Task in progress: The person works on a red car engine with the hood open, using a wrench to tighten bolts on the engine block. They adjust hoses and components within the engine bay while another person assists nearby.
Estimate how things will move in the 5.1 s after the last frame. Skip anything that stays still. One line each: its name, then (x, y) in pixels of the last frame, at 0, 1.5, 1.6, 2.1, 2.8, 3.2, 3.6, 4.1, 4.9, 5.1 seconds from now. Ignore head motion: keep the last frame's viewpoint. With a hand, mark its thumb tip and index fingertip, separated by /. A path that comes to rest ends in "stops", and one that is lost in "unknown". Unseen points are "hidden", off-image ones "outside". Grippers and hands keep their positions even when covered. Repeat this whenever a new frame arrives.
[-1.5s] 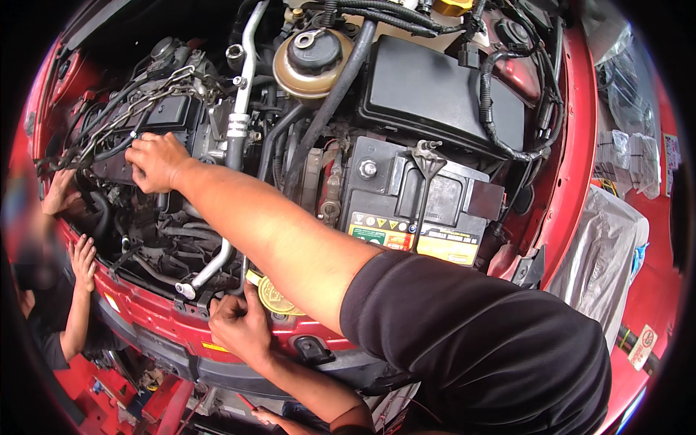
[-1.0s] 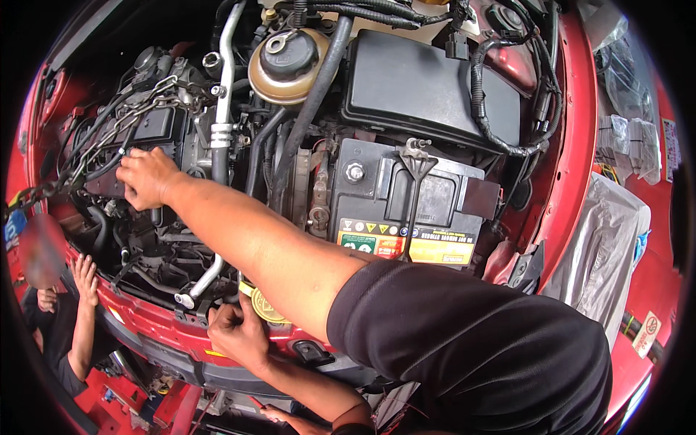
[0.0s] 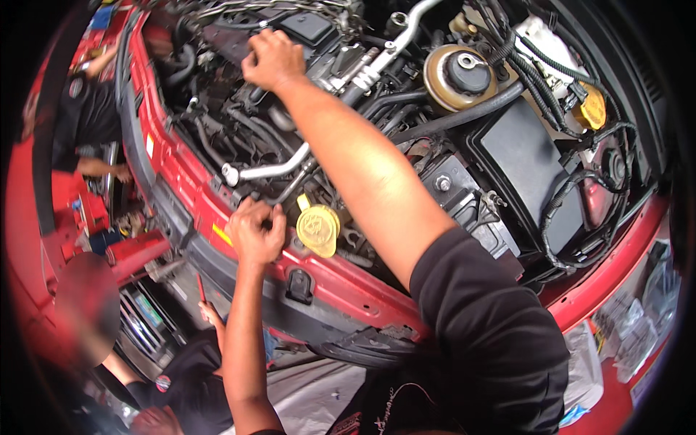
left hand: (277, 209)/(268, 220) (299, 174)/(290, 166) (298, 175)/(289, 166) (292, 175)/(285, 170) (281, 180)/(275, 183) (293, 185)/(285, 179) (315, 175)/(300, 168) (306, 177)/(296, 170) (313, 172)/(304, 167) (317, 171)/(308, 165)
right hand: (249, 61)/(254, 48) (463, 343)/(470, 338) (439, 351)/(448, 346) (431, 325)/(436, 315) (404, 349)/(409, 347) (415, 337)/(421, 334) (454, 329)/(456, 328) (445, 332)/(450, 331) (452, 326)/(460, 320) (460, 322)/(466, 316)

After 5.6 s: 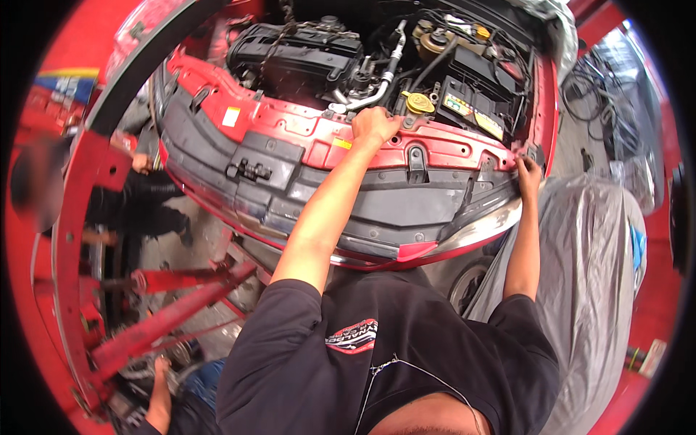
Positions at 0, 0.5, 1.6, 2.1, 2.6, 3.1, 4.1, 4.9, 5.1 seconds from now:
left hand: (402, 119)/(387, 122) (412, 121)/(405, 117) (415, 130)/(396, 126) (417, 126)/(395, 127) (414, 123)/(404, 128) (409, 123)/(397, 126) (420, 141)/(404, 140) (422, 136)/(404, 139) (427, 146)/(411, 148)
right hand: (519, 159)/(518, 162) (520, 167)/(522, 170) (537, 198)/(535, 206) (515, 151)/(517, 162) (371, 101)/(371, 97) (380, 118)/(381, 119) (386, 114)/(386, 112) (392, 119)/(377, 111) (393, 120)/(380, 112)

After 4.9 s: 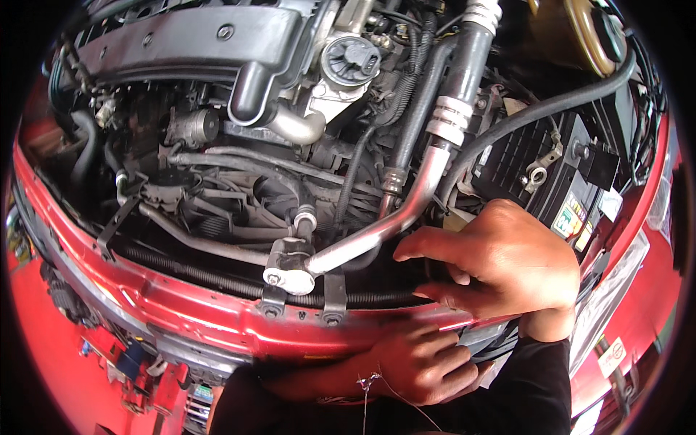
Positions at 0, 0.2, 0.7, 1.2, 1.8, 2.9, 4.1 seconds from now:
silver AC pipe with black hose section: (449, 120) (449, 120) (449, 120) (449, 120) (449, 120) (460, 121) (463, 125)
left hand: (481, 357)/(447, 370) (480, 361)/(453, 365) (482, 366)/(461, 361) (490, 358)/(469, 350) (498, 322)/(484, 308) (489, 298)/(463, 299) (486, 299)/(460, 303)
right hand: (439, 288)/(407, 253) (442, 287)/(413, 252) (447, 279)/(427, 244) (450, 277)/(434, 240) (460, 206)/(445, 161) (425, 211)/(412, 149) (425, 213)/(408, 151)

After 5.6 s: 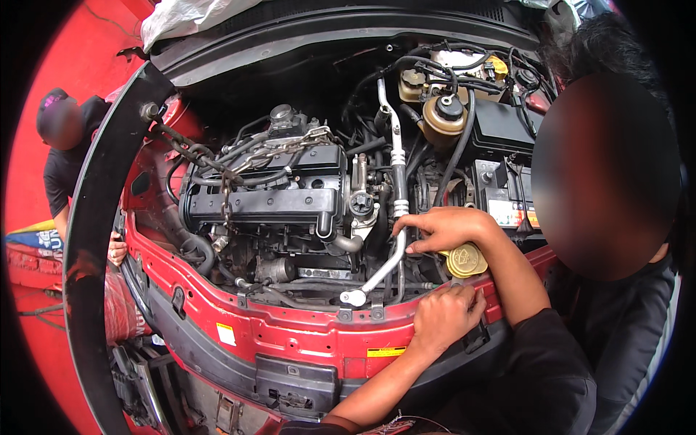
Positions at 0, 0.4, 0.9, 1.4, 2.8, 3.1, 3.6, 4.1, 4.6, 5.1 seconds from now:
left hand: (481, 291)/(466, 302) (481, 292)/(465, 304) (481, 291)/(466, 298) (484, 295)/(473, 299) (479, 293)/(464, 305) (479, 294)/(465, 305) (482, 293)/(465, 306) (477, 298)/(458, 317) (477, 305)/(460, 320) (475, 305)/(457, 323)

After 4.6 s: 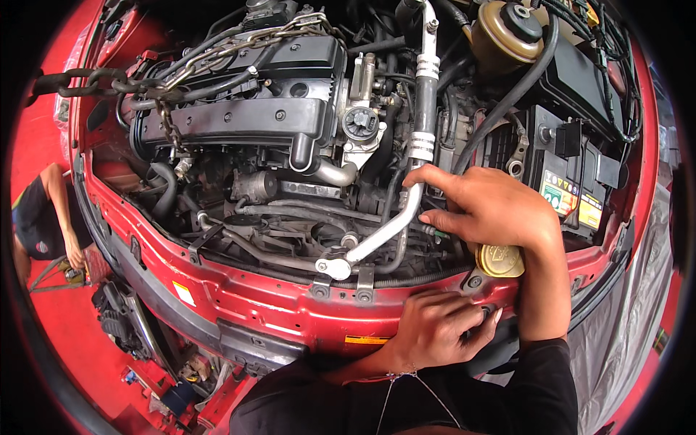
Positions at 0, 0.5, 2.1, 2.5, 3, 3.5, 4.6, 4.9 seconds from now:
left hand: (494, 313)/(467, 327) (492, 314)/(463, 330) (501, 327)/(460, 342) (504, 324)/(476, 333) (506, 320)/(478, 330) (505, 322)/(481, 330) (505, 313)/(482, 321) (506, 296)/(483, 308)
right hand: (432, 223)/(420, 187) (439, 218)/(420, 177) (442, 230)/(416, 191) (438, 221)/(414, 187) (440, 218)/(413, 186) (442, 220)/(412, 188) (433, 218)/(414, 188) (433, 205)/(417, 184)

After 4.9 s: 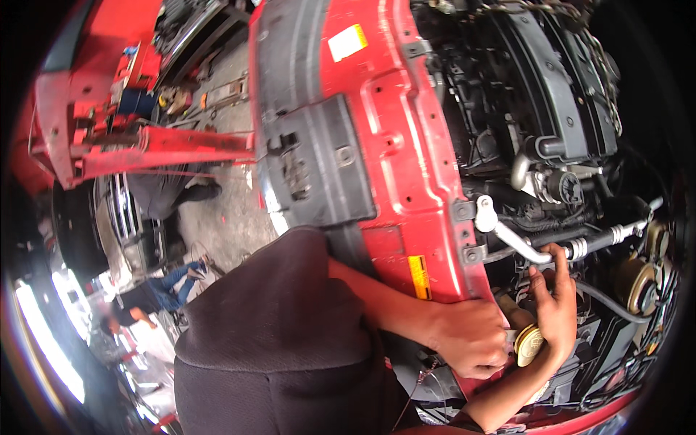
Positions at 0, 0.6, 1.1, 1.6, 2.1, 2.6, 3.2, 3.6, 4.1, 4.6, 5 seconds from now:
left hand: (492, 365)/(477, 354) (532, 338)/(533, 324) (539, 338)/(541, 318) (544, 330)/(545, 316) (535, 330)/(532, 319) (531, 333)/(519, 316) (531, 332)/(519, 315) (531, 333)/(518, 316) (528, 333)/(518, 319) (524, 336)/(515, 325) (522, 340)/(513, 329)
right hand: (534, 271)/(544, 251) (539, 252)/(547, 241) (537, 278)/(545, 247) (549, 267)/(552, 234) (540, 266)/(552, 229) (527, 259)/(541, 233) (526, 259)/(540, 233) (525, 258)/(545, 226) (528, 258)/(546, 231) (526, 263)/(545, 240) (525, 267)/(543, 245)

